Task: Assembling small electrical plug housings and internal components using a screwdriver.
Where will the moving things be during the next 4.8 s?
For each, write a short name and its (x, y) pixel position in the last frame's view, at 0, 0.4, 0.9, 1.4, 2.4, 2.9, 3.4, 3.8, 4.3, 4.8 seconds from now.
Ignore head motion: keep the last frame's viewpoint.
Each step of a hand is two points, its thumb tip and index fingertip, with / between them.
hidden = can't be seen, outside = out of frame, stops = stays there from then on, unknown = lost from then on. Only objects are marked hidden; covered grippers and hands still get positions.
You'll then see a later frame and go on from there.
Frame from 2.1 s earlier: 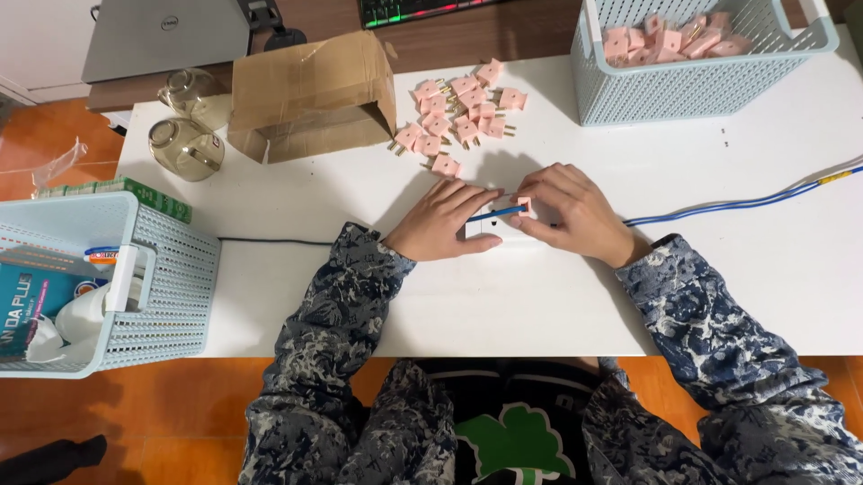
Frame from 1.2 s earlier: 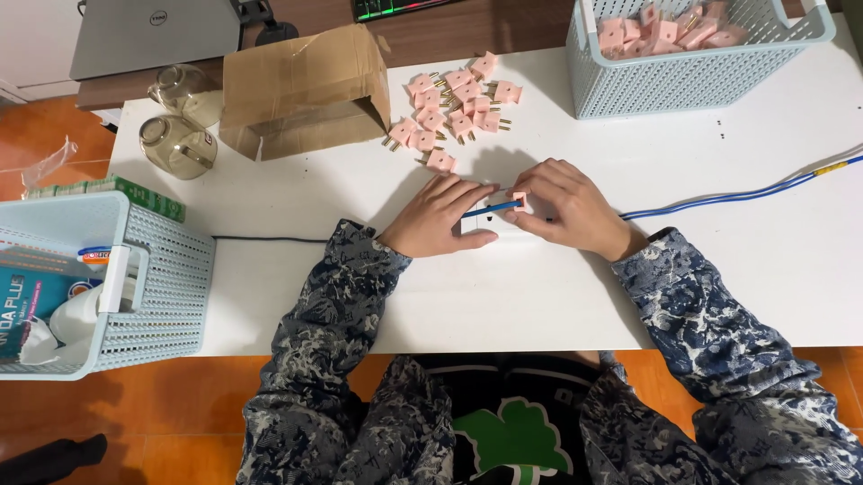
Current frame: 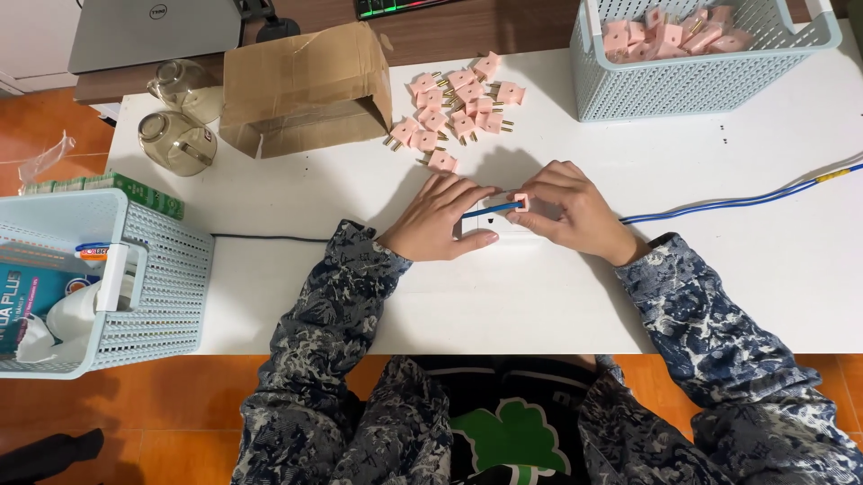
pink plug with blue cable: (520, 202) (523, 208) (515, 205) (458, 149) (476, 159) (470, 167) (497, 170) (480, 192) (473, 177) (493, 197)
white socket box: (498, 221) (498, 222) (510, 222) (513, 198) (531, 136) stops
clear-handled screwdriver: hidden hidden hidden hidden (495, 190) (540, 133) (541, 158) (505, 200) (529, 139) (561, 160)
left hand: (494, 243)/(497, 192) (497, 242)/(497, 195) (488, 213)/(482, 205) (422, 171)/(425, 164) (443, 169)/(444, 168) (431, 187)/(436, 180) (471, 177)/(461, 178) (478, 189)/(494, 157) (480, 187)/(479, 160) (495, 211)/(500, 179)
right hand: (507, 216)/(514, 202) (508, 222)/(510, 202) (510, 245)/(512, 173) (517, 226)/(512, 175) (497, 206)/(495, 182) (550, 151)/(530, 152) (504, 171)/(523, 167) (490, 200)/(498, 186) (540, 151)/(533, 133) (540, 169)/(545, 152)

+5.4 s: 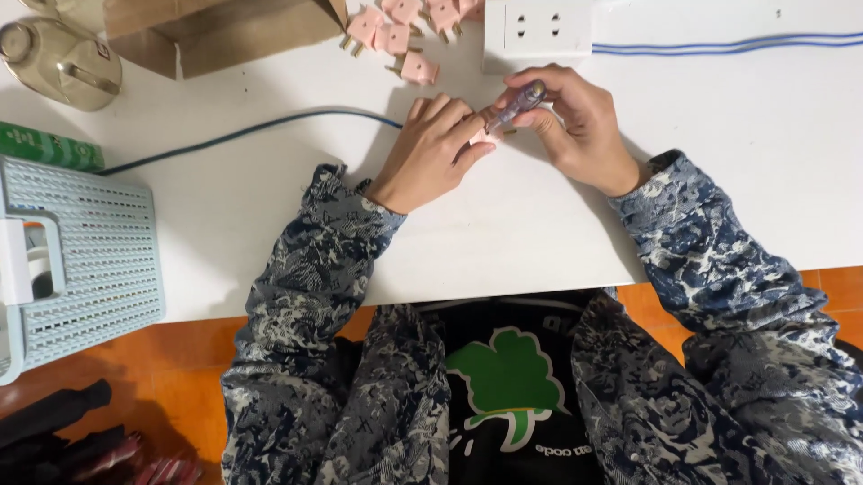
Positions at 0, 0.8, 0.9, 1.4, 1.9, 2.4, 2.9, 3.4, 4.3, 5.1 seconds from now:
clear-handled screwdriver: (516, 106) (498, 111) (500, 112) (501, 117) (500, 129) (500, 122) (501, 125) (502, 117) (501, 124) (517, 108)
left hand: (492, 150)/(486, 123) (495, 152)/(481, 137) (495, 154)/(479, 138) (490, 153)/(476, 138) (500, 164)/(478, 133) (492, 154)/(475, 132) (493, 152)/(481, 131) (491, 152)/(477, 132) (493, 159)/(480, 135) (481, 148)/(484, 131)
right hand: (518, 115)/(512, 81) (484, 124)/(481, 99) (490, 120)/(485, 99) (501, 114)/(488, 93) (494, 126)/(485, 99) (506, 117)/(492, 96) (497, 131)/(493, 102) (504, 114)/(489, 87) (497, 131)/(489, 100) (522, 105)/(527, 72)

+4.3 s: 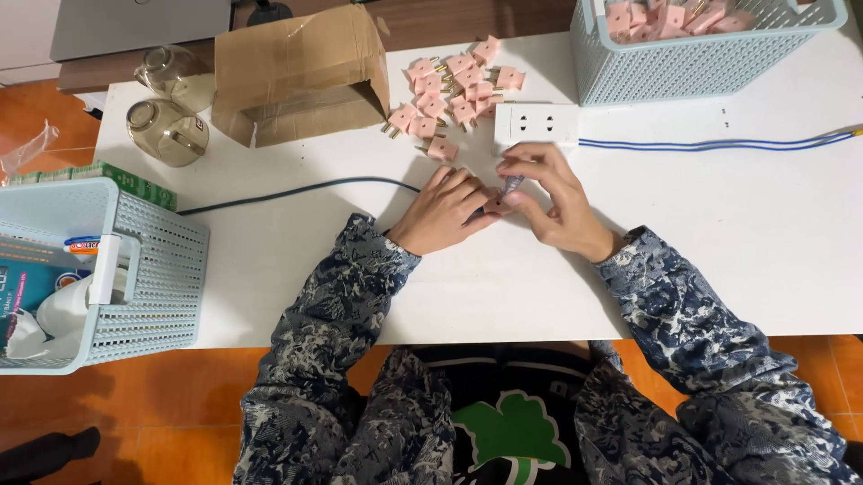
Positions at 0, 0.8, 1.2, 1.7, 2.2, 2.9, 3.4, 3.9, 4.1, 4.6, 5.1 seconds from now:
pink plug with blue cable: (495, 203) (503, 196) (497, 192) (478, 185) (456, 152) (465, 165) (484, 186) (500, 205) stops
clear-handled screwdriver: (510, 186) (523, 174) (579, 134) (541, 183) (521, 210) (514, 198) (523, 202) (536, 211) (532, 215) (536, 209) (554, 182)
pink plug cover: hidden hidden hidden hidden hidden hidden hidden (501, 204) (501, 211) (501, 206) (521, 178)
left hand: (503, 218)/(493, 198) (493, 208)/(496, 195) (488, 190)/(500, 170) (466, 172)/(474, 152) (437, 138)/(439, 126) (450, 153)/(452, 134) (471, 175)/(478, 159) (498, 217)/(504, 186) (495, 220)/(504, 191) (490, 224)/(494, 169) (498, 223)/(502, 191)
right hand: (506, 191)/(500, 167) (527, 173)/(530, 148) (573, 138)/(581, 108) (518, 179)/(510, 175) (501, 208)/(478, 200) (488, 198)/(486, 188) (486, 205)/(490, 173) (509, 222)/(508, 201) (508, 225)/(505, 209) (507, 221)/(501, 200) (520, 182)/(527, 177)

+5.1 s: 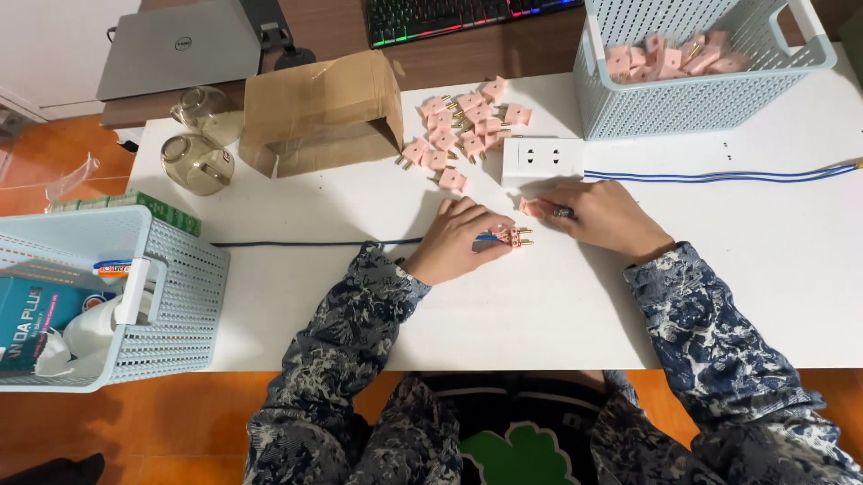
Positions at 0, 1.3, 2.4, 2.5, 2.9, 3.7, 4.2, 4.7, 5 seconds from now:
clear-handled screwdriver: (562, 212) (546, 180) (535, 200) (534, 200) (536, 203) (530, 211) (566, 175) (539, 196) (535, 205)
left hand: (509, 251)/(512, 221) (518, 251)/(513, 233) (520, 245)/(510, 234) (519, 246)/(509, 234) (519, 247)/(515, 235) (519, 245)/(510, 231) (485, 224)/(482, 203) (459, 211)/(464, 188) (500, 256)/(502, 238)
right hand: (529, 211)/(536, 207) (536, 194)/(535, 160) (528, 212)/(526, 186) (528, 212)/(526, 186) (535, 210)/(528, 177) (534, 222)/(520, 187) (569, 180)/(579, 151) (530, 205)/(539, 175) (527, 216)/(535, 183)

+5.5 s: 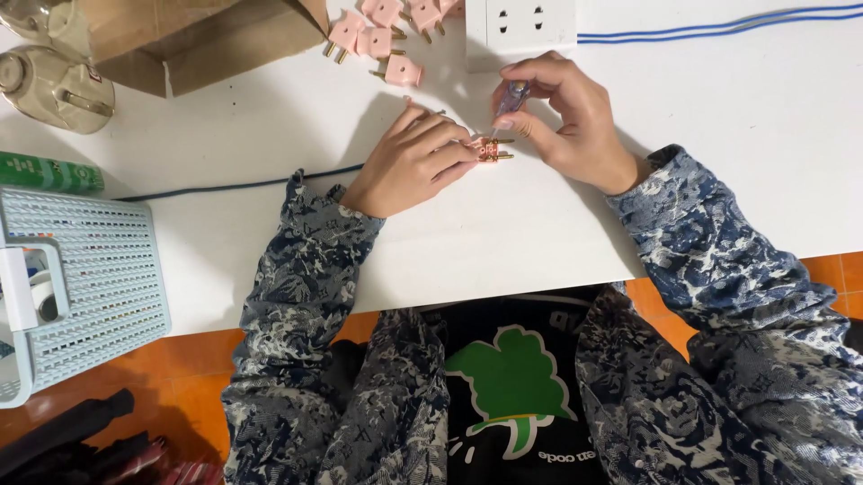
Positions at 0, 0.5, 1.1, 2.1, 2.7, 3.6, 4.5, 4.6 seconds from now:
right hand: (501, 120)/(509, 75) (499, 121)/(492, 80) (496, 114)/(483, 87) stops

